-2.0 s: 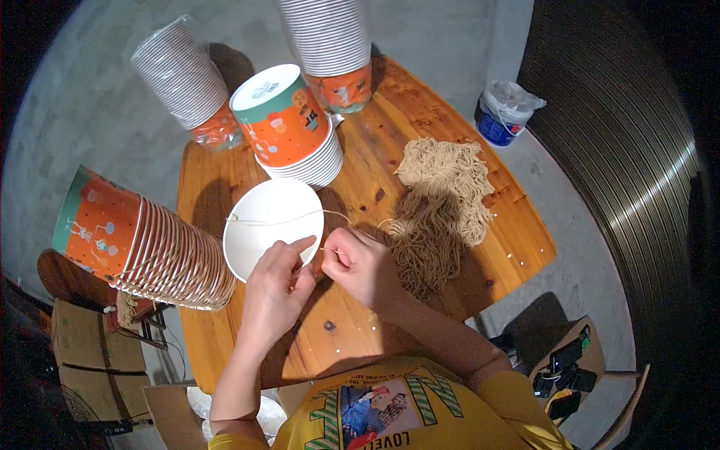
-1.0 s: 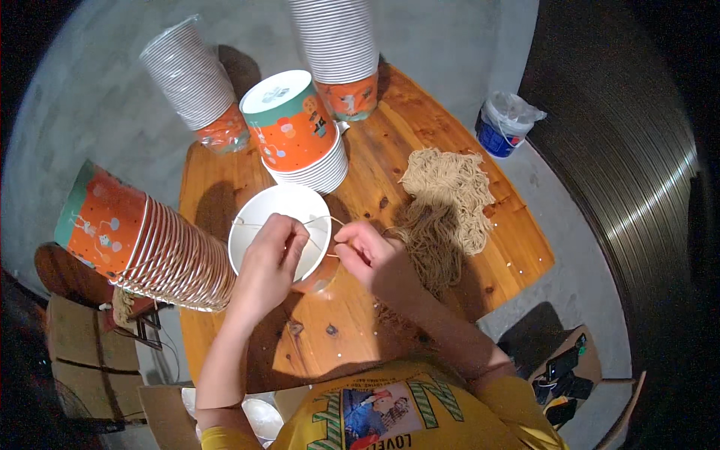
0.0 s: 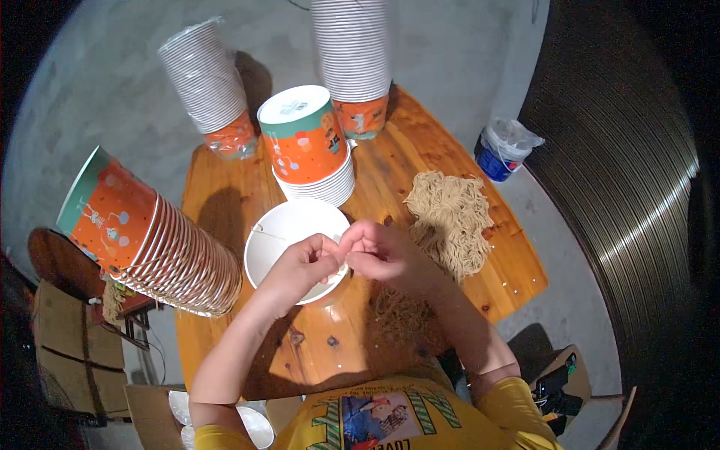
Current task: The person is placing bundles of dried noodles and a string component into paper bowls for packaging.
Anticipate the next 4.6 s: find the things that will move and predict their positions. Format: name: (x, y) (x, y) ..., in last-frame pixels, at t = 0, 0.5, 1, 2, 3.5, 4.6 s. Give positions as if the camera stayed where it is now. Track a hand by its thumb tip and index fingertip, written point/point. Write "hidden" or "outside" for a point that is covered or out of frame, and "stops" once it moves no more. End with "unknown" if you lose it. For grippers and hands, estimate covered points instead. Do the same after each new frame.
piece of tan string: (332, 244) (337, 239) (341, 254) (341, 256) (343, 269) (344, 264)
right hand: (349, 260)/(343, 253) (361, 249)/(360, 245) (348, 277)/(355, 275) (355, 266)/(356, 257) (353, 274)/(358, 267) (354, 272)/(359, 269)

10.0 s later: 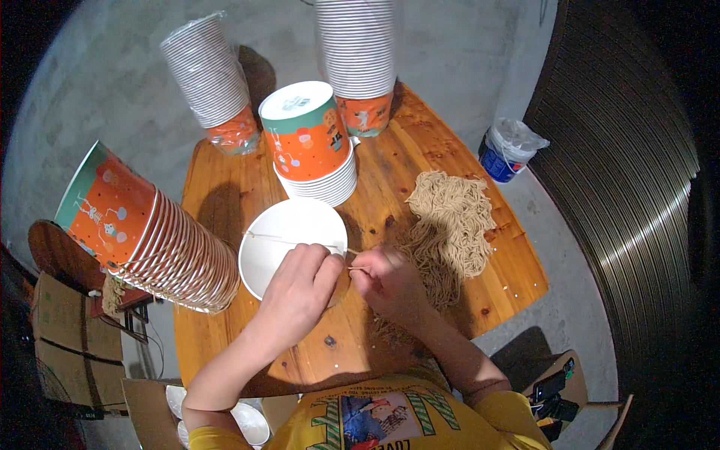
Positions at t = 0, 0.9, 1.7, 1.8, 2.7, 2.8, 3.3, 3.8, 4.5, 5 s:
piece of tan string: (335, 247) (340, 265) (339, 260) (339, 260) (340, 254) (340, 253) (341, 262) stops

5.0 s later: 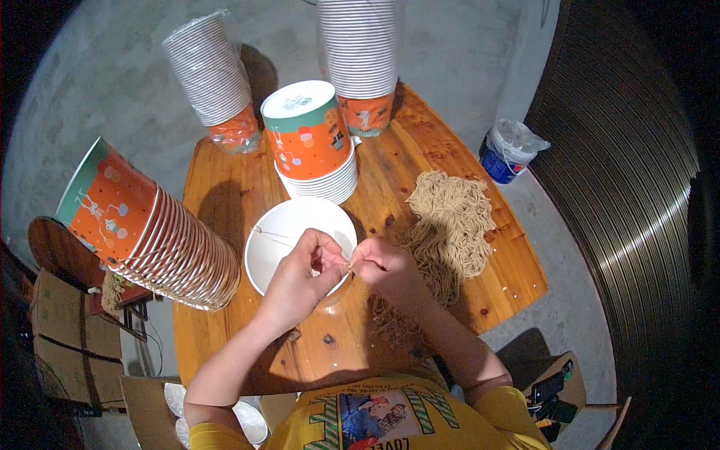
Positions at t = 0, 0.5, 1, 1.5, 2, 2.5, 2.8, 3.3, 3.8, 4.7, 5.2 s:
orange paper bucket with white interior: (300, 245) (300, 245) (303, 244) (302, 243) (298, 245) (293, 245) (295, 246) (318, 230) (346, 230) (285, 245) (131, 275)
piece of tan string: (344, 261) (345, 262) (347, 265) (345, 270) (338, 275) (324, 268) (320, 266) (332, 267) (348, 257) hidden hidden
left hand: (344, 266)/(335, 256) (343, 269)/(336, 256) (342, 273)/(339, 260) (339, 268)/(335, 265) (331, 273)/(330, 265) (328, 314)/(325, 307) (340, 302)/(346, 302) (320, 286)/(327, 287) (318, 278)/(327, 280) (281, 364)/(199, 274) (98, 398)/(52, 268)
right hand: (357, 266)/(356, 266) (356, 270)/(360, 270) (356, 271)/(357, 272) (353, 291)/(357, 289) (342, 301)/(348, 298) (351, 316)/(357, 310) (349, 325)/(351, 321) (348, 347)/(342, 341) (345, 342)/(330, 332) (375, 182)/(381, 192) (207, 147)/(199, 150)

